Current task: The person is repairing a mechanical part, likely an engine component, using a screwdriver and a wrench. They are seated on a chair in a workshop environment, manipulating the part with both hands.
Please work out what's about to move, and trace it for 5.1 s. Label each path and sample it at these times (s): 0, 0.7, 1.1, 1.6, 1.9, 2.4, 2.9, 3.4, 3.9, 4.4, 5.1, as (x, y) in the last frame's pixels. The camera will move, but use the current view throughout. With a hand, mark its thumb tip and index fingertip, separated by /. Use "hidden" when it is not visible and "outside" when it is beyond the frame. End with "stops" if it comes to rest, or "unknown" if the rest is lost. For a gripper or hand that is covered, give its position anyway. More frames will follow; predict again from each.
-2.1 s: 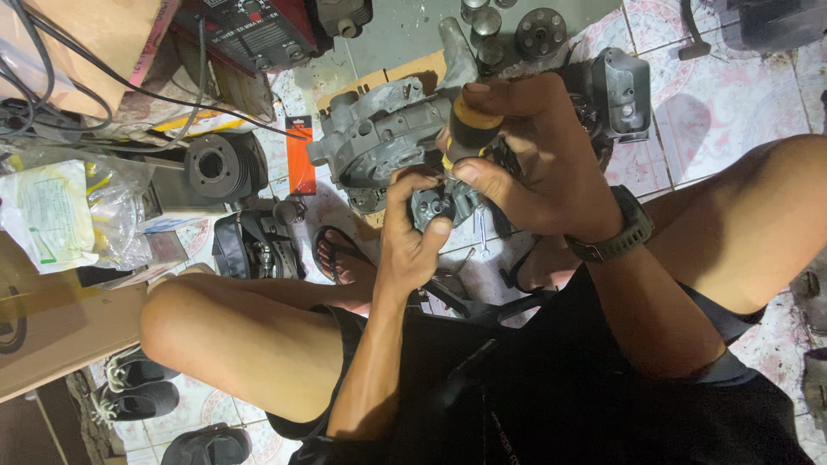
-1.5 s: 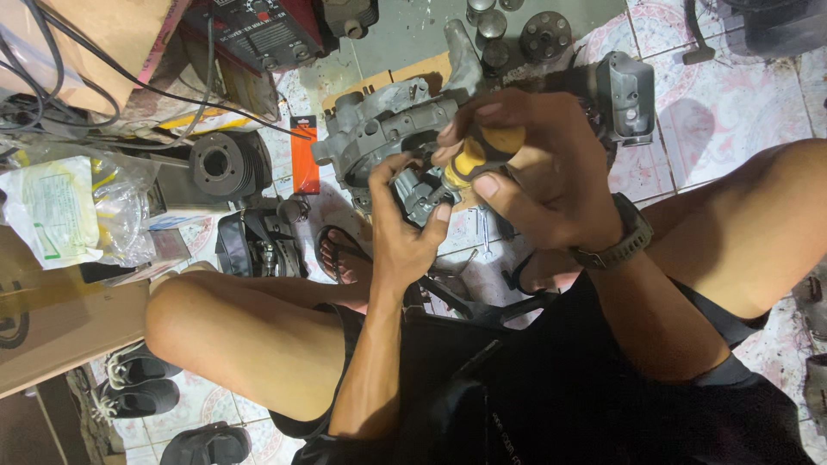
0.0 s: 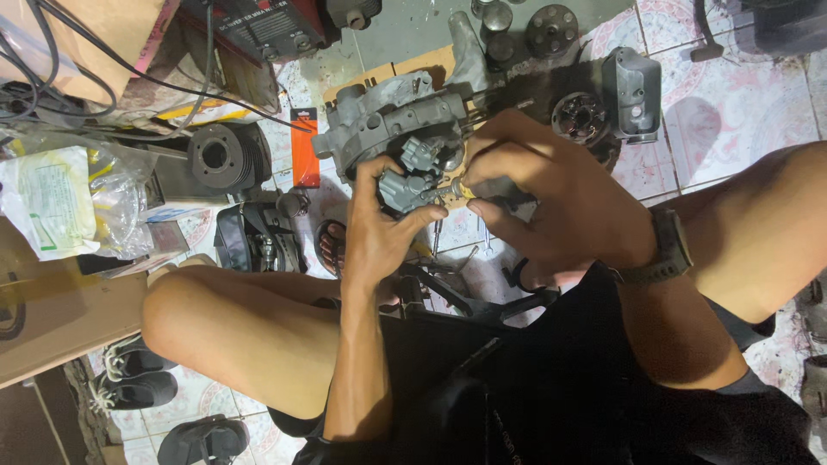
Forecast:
gray metal carburetor body: (413, 178) (369, 165) (332, 164) (325, 165) (332, 162) (335, 169) (327, 167) stops
yellow and black screwdriver: (463, 191) (438, 203) (426, 203) (426, 202) (431, 201) (429, 207) (419, 212) (416, 213) (413, 221) stops
left hand: (444, 213)/(399, 179) (359, 166)/(349, 153) (349, 166)/(295, 147) (345, 168)/(287, 150) (353, 169)/(293, 150) (304, 167)/(301, 150) (292, 174)/(289, 155) (287, 183)/(285, 161) (283, 187)/(285, 164) (285, 186)/(284, 164) (277, 178)/(287, 159)
right hand: (477, 209)/(471, 187) (439, 224)/(433, 203) (422, 224)/(414, 192) (421, 222)/(421, 191) (425, 220)/(426, 193) (424, 226)/(424, 198) (412, 232)/(411, 203) (415, 235)/(410, 205) (407, 248)/(401, 202) (406, 230)/(403, 209) (404, 236)/(407, 219)

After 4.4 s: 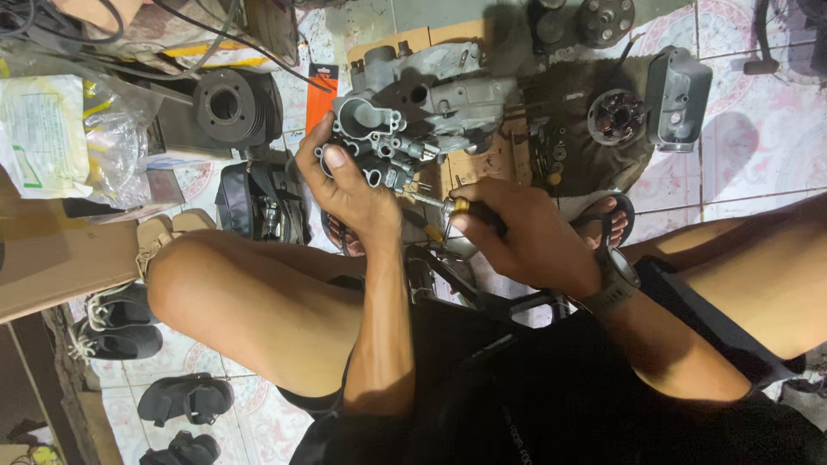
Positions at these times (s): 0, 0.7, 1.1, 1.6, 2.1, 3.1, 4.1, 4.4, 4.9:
gray metal carburetor body: (373, 145) (373, 143) (377, 146) (370, 146) (372, 152) (363, 156) (368, 156) stops
yellow and black screwdriver: (461, 208) (456, 213) (455, 223) (454, 219) (453, 226) (464, 210) (463, 213) (465, 217) (458, 219)
left hand: (329, 159)/(328, 133) (321, 149)/(331, 127) (313, 170)/(332, 138) (312, 169)/(345, 122) (313, 166)/(347, 126) (307, 159)/(336, 143) (312, 160)/(335, 133) (309, 166)/(331, 138) (312, 167)/(333, 132)
right hand: (456, 225)/(453, 201) (450, 230)/(455, 211) (447, 235)/(447, 204) (448, 236)/(443, 207) (444, 240)/(439, 219) (458, 220)/(455, 199) (461, 225)/(455, 200) (460, 229)/(454, 207) (446, 231)/(448, 204)

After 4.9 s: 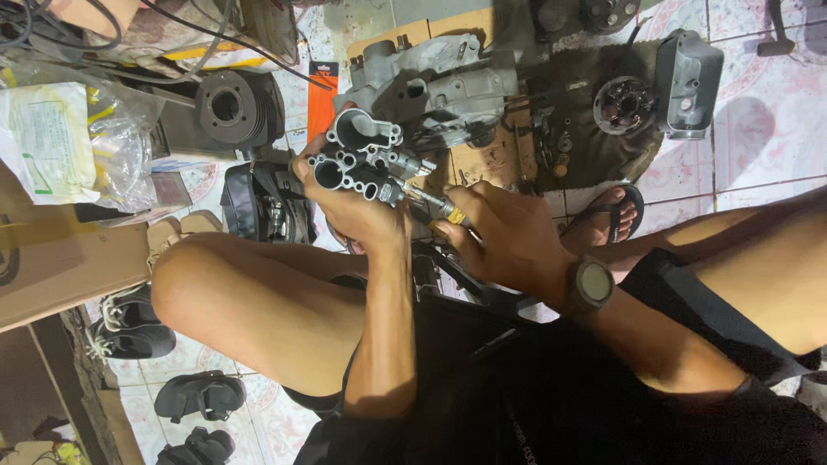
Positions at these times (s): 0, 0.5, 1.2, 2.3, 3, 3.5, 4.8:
gray metal carburetor body: (364, 159) (372, 165) (385, 177) (348, 185) (388, 184) (403, 175) (479, 161)
yellow and black screwdriver: (456, 216) (462, 221) (473, 207) (487, 221) (479, 204) (486, 197) (550, 136)
left hand: (307, 167)/(328, 130) (310, 189)/(326, 172) (314, 192)/(336, 168) (283, 190)/(310, 169) (317, 191)/(342, 172) (335, 189)/(356, 170) (499, 203)/(449, 109)
right hand: (445, 228)/(446, 201) (450, 235)/(445, 208) (442, 221)/(433, 216) (467, 236)/(469, 230) (438, 228)/(438, 212) (451, 217)/(453, 206) (536, 155)/(529, 126)

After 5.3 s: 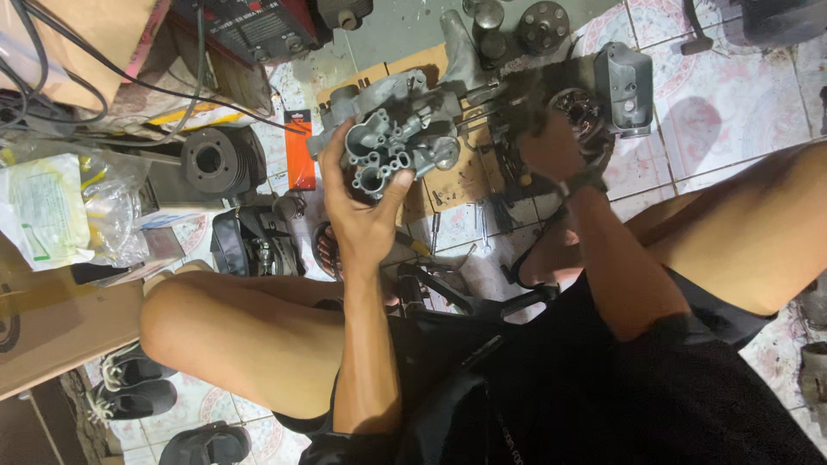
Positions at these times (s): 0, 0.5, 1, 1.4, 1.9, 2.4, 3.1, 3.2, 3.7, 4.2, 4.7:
gray metal carburetor body: (388, 152) (385, 153) (362, 150) (349, 137) (283, 52) (294, 58) outside outside (659, 97) (602, 125) (581, 128)
yellow and black screwdriver: (538, 127) (486, 159) (475, 197) (481, 203) stops
left hand: (412, 178)/(346, 128) (406, 181)/(336, 129) (372, 176)/(302, 138) (358, 161)/(288, 130) (309, 64)/(256, 76) (302, 71)/(265, 92) (438, 32)/outside (504, 10)/outside (635, 138)/(634, 86) (584, 158)/(575, 129) (568, 154)/(556, 141)
right hand: (525, 132)/(529, 125) (488, 197)/(490, 185) (470, 183)/(472, 185) (494, 164)/(499, 164) (431, 65)/(417, 39) (423, 55)/(407, 41) outside (525, 31)/outside (619, 121)/(632, 102) (590, 145)/(609, 127) (568, 148)/(582, 129)

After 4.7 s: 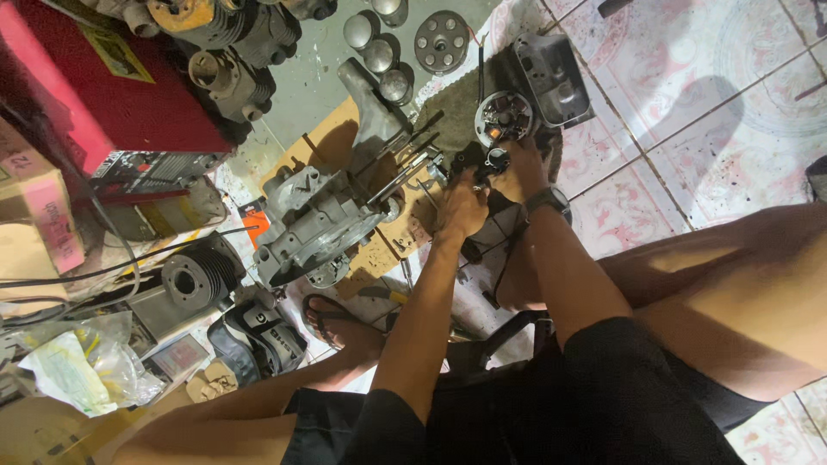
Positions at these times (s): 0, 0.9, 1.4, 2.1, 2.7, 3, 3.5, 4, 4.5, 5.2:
gray metal carburetor body: (490, 164) (511, 169) stops
gray oblong metal housing: (553, 79) (555, 80) (475, 64) (298, 200) (255, 251) (256, 250) (275, 255) (267, 270) (262, 274) (259, 289)
left hand: (486, 193)/(475, 178) (470, 184)/(467, 170) (422, 140)/(390, 106) (331, 263)/(316, 221) (269, 279)/(278, 251) (272, 280)/(287, 264) (278, 314)/(270, 256) (234, 341)/(259, 268) (186, 365)/(233, 282) (195, 374)/(236, 321)
right hand: (494, 177)/(501, 153) (542, 123)/(592, 100) (480, 112)/(490, 54) (466, 174)/(464, 174) (468, 188)/(464, 177) (474, 167)/(464, 161) (454, 149)/(453, 139) (435, 133)/(441, 119) (296, 284)/(291, 280) (281, 388)/(264, 389)

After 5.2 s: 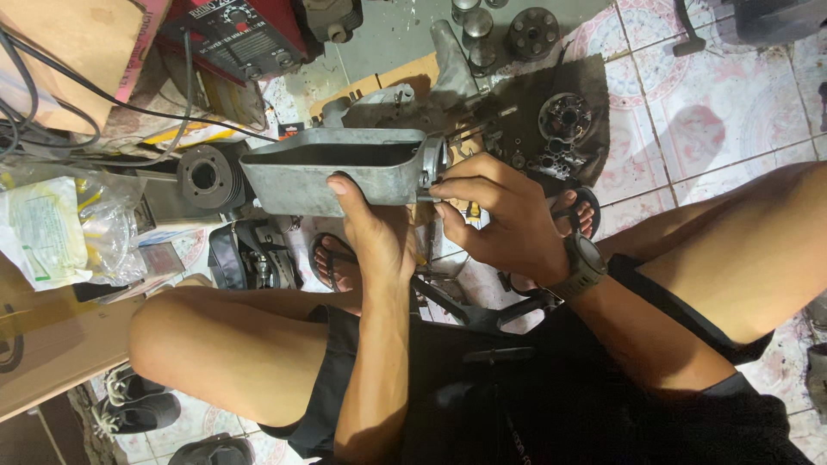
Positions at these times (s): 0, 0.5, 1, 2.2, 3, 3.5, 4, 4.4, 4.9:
gray oblong metal housing: (341, 171) (341, 172) (336, 171) (308, 183) (314, 185) (314, 186) (310, 192) (303, 196) (341, 177)
small silver wrench: hidden hidden hidden hidden (437, 177) (422, 193) (420, 191) (414, 201) (464, 174)
left hand: (338, 179)/(369, 157) (351, 185)/(372, 165) (348, 184)/(354, 158) (319, 196)/(335, 166) (322, 198)/(339, 170) (325, 194)/(351, 171) (322, 196)/(318, 172) (318, 192)/(310, 175) (364, 207)/(349, 165)
right hand: (437, 207)/(431, 195) (449, 198)/(446, 200) (462, 192)/(459, 232) (518, 213)/(525, 222) (443, 193)/(425, 166) (434, 201)/(426, 174) (427, 206)/(421, 179) (429, 258)/(422, 244) (460, 171)/(478, 127)

